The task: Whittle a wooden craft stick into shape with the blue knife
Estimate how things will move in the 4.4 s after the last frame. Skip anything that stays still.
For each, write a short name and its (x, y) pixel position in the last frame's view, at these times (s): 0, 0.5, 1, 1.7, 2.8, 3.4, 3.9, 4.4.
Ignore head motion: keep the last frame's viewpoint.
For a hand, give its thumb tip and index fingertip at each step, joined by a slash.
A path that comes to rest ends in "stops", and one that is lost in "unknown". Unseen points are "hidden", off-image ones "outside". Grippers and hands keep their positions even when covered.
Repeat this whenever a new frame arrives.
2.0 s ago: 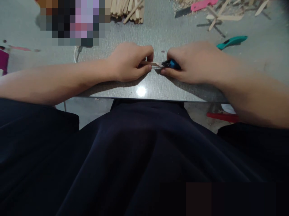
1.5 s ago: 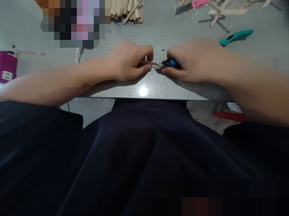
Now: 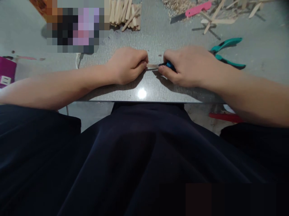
blue utility knife: (170, 65) (168, 68) (167, 68) (163, 69) (164, 70) (164, 70) stops
left hand: (149, 66)/(147, 69) (151, 65)/(148, 67) (148, 64)/(148, 65) (142, 67)/(144, 66) stops

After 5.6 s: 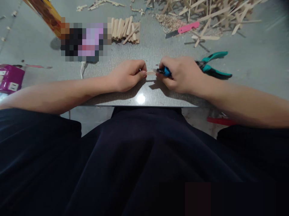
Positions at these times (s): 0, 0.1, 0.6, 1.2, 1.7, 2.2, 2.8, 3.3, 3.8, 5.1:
wooden craft stick: (150, 73) (151, 72) (154, 80) (151, 66) (150, 64) (149, 64) (150, 68) (151, 68) (151, 68) (152, 64)
blue utility knife: (168, 72) (169, 70) (172, 69) (181, 62) (175, 88) (173, 90) (173, 93) (174, 96) (174, 96) (172, 93)
left hand: (144, 74)/(141, 78) (146, 74)/(140, 79) (151, 88)/(150, 86) (153, 82)/(156, 56) (152, 81)/(153, 54) (154, 79)/(153, 56) (148, 85)/(155, 57) (147, 85)/(153, 57) (148, 86)/(155, 54) (152, 81)/(155, 49)
right hand: (155, 75)/(159, 72) (154, 74)/(158, 70) (153, 72)/(160, 73) (167, 42)/(170, 56) (146, 77)/(160, 87) (149, 78)/(156, 80) (151, 80)/(160, 81) (154, 80)/(158, 85) (154, 79)/(158, 85) (151, 77)/(159, 82)

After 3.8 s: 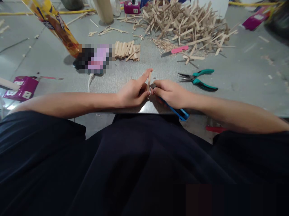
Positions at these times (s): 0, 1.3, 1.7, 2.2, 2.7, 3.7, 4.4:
left hand: (148, 95)/(153, 70) (151, 92)/(153, 66) (150, 92)/(155, 68) (148, 93)/(155, 68) (148, 92)/(155, 70) (149, 92)/(157, 75) (149, 93)/(158, 78)
right hand: (152, 90)/(156, 95) (150, 88)/(156, 92) (148, 89)/(157, 92) (150, 90)/(157, 93) (148, 94)/(156, 94) (150, 96)/(154, 95) (150, 97)/(153, 96)

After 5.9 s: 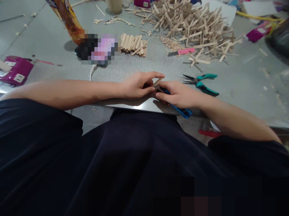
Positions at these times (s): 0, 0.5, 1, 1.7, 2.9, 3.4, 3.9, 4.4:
left hand: (154, 92)/(163, 79) (152, 91)/(162, 78) (152, 92)/(162, 79) (152, 91)/(163, 80) (152, 93)/(164, 81) (152, 93)/(164, 80) (154, 93)/(164, 82) (154, 94)/(162, 86)

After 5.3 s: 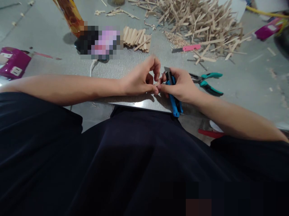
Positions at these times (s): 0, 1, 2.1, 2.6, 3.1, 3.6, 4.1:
wooden craft stick: (158, 84) (160, 73) (157, 80) stops
blue utility knife: (173, 94) hidden (166, 86) (164, 86) (162, 84) (160, 84) (163, 85)
left hand: (163, 93)/(158, 74) (153, 78)/(154, 82) (151, 81)/(152, 84) (150, 83)/(152, 84) (150, 81)/(150, 86) (148, 83)/(150, 86) (148, 80)/(148, 87)

